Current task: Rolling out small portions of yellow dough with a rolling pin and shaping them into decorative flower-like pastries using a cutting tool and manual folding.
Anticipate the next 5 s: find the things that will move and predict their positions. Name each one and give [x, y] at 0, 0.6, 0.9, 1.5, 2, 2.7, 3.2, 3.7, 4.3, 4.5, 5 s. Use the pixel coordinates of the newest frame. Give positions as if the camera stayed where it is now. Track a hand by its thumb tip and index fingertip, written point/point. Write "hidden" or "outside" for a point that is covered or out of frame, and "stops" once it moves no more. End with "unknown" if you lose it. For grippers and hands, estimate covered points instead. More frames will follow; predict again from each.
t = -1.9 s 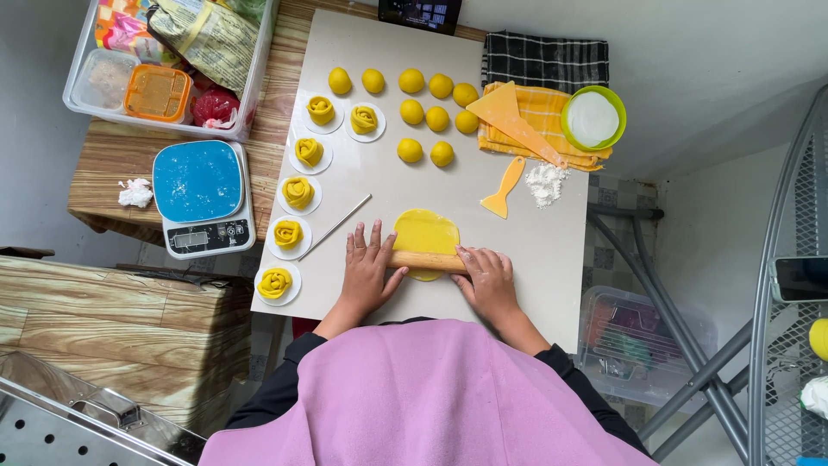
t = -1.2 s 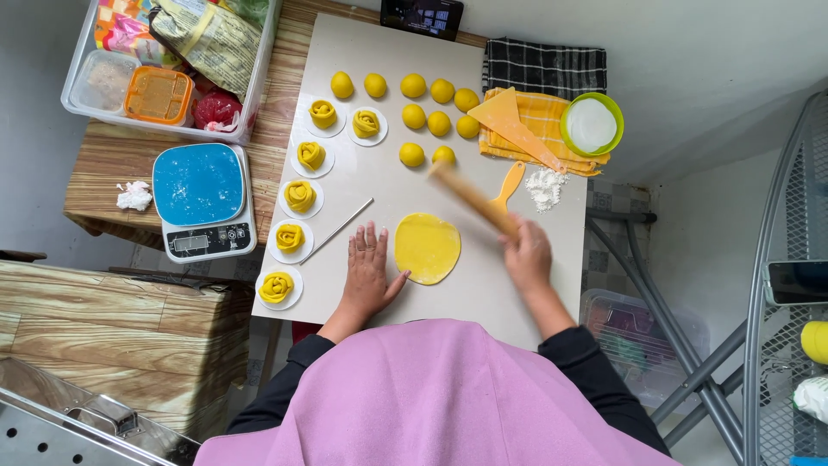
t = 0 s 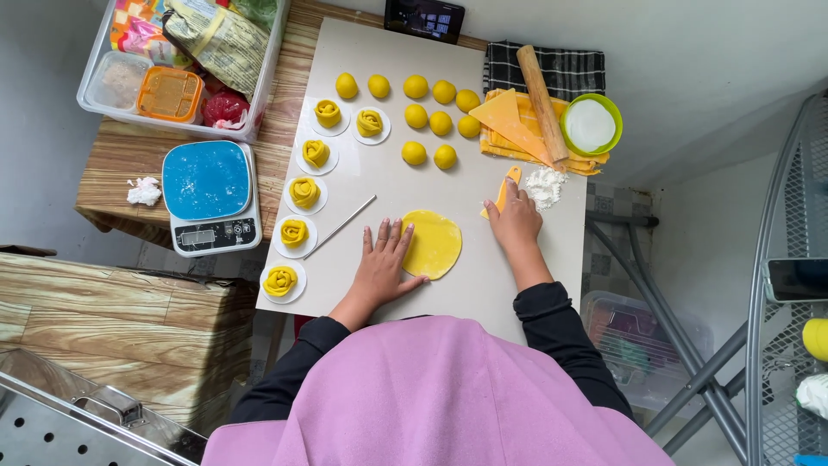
small orange handled scraper: [505, 192] [497, 218] [496, 224] [490, 244] [442, 245] [444, 252] [465, 286] [494, 259] [448, 239] stops
left hand: [429, 278]/[413, 227] [436, 281]/[418, 220] [440, 281]/[422, 219] [453, 289]/[452, 247] [424, 298]/[425, 264] [431, 269]/[418, 231] [436, 276]/[416, 229] [434, 258]/[419, 212] [415, 217]/[417, 208] stops
right hand: [489, 200]/[511, 182] [498, 220]/[506, 196] [503, 230]/[503, 216] [489, 240]/[488, 238] [441, 249]/[439, 244] [440, 256]/[439, 251] [461, 287]/[461, 285] [481, 251]/[490, 254] [440, 236]/[448, 235] stops

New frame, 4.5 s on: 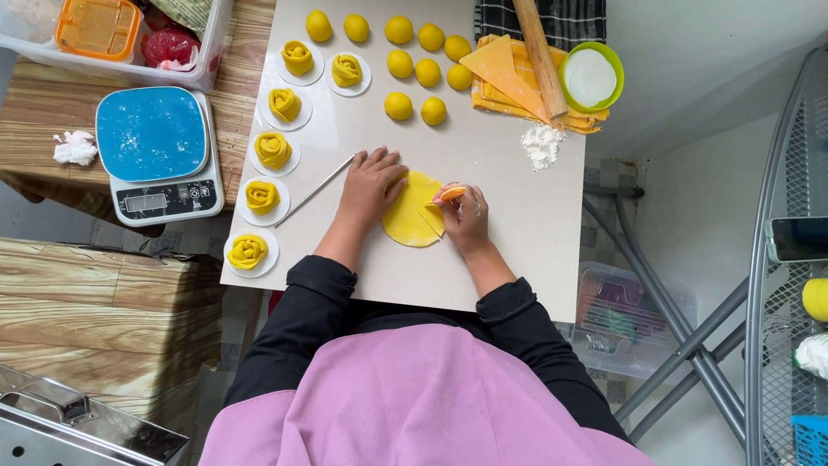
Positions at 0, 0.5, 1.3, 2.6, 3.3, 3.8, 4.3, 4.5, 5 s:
small orange handled scraper: [444, 197] [445, 200] [450, 169] [438, 140] [407, 186] [401, 180] [368, 169] [365, 191] [398, 207]
left hand: [405, 179]/[407, 168] [405, 180]/[407, 169] [399, 180]/[400, 171] [393, 183]/[395, 173] [385, 208]/[383, 190] [384, 206]/[381, 191] [377, 196]/[354, 166] [377, 197]/[376, 192] [407, 213]/[405, 212]
right hand: [434, 197]/[444, 198] [433, 201]/[444, 202] [440, 171]/[453, 146] [430, 143]/[432, 132] [402, 192]/[394, 186] [393, 184]/[391, 185] [356, 180]/[366, 178] [388, 195]/[390, 168] [484, 139]/[482, 131]

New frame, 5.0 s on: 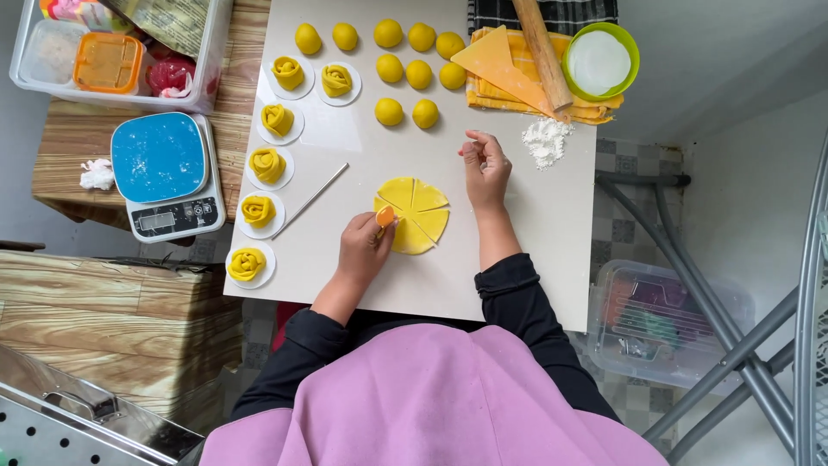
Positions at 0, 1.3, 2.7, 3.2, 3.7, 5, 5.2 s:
small orange handled scraper: [387, 216] [393, 223] [372, 174] [387, 170] stops
left hand: [395, 223]/[392, 221] [396, 227]/[394, 228] [363, 191]/[361, 175] [382, 189]/[381, 183] [388, 192]/[387, 190] [383, 195]/[383, 192] [386, 199]/[383, 190]
right hand: [469, 142]/[468, 134] [457, 148]/[456, 141] [420, 170]/[421, 168] [399, 181]/[403, 180] [394, 192]/[394, 178] [391, 192]/[397, 188] [395, 187]/[400, 189]

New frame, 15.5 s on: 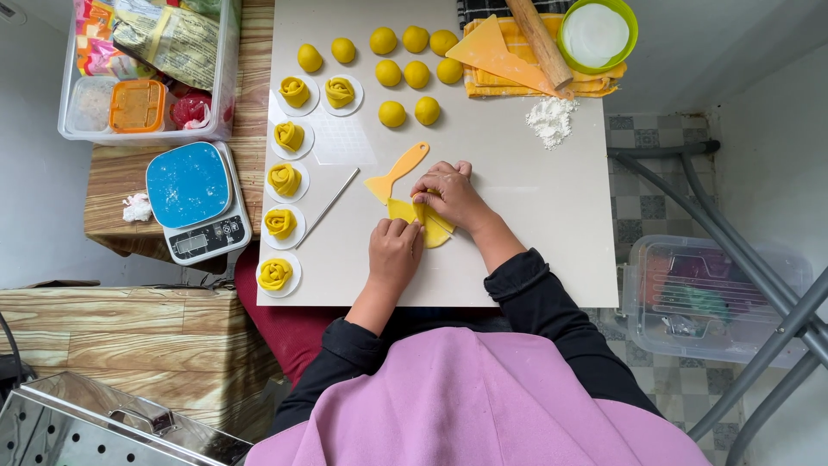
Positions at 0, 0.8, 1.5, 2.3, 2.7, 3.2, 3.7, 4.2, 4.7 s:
left hand: [420, 228]/[416, 226] [421, 232]/[414, 222] [429, 234]/[411, 211] [415, 212]/[410, 203] [412, 212]/[407, 203] [413, 212]/[411, 204] [416, 214]/[415, 204] [418, 215]/[415, 205] [421, 219]/[417, 208]
right hand: [411, 196]/[415, 196] [413, 195]/[417, 195] [413, 193]/[417, 195] [417, 194]/[421, 194] [423, 203]/[426, 204] [427, 201]/[429, 204] [431, 202]/[434, 199] [430, 197]/[436, 191] [428, 194]/[437, 191]

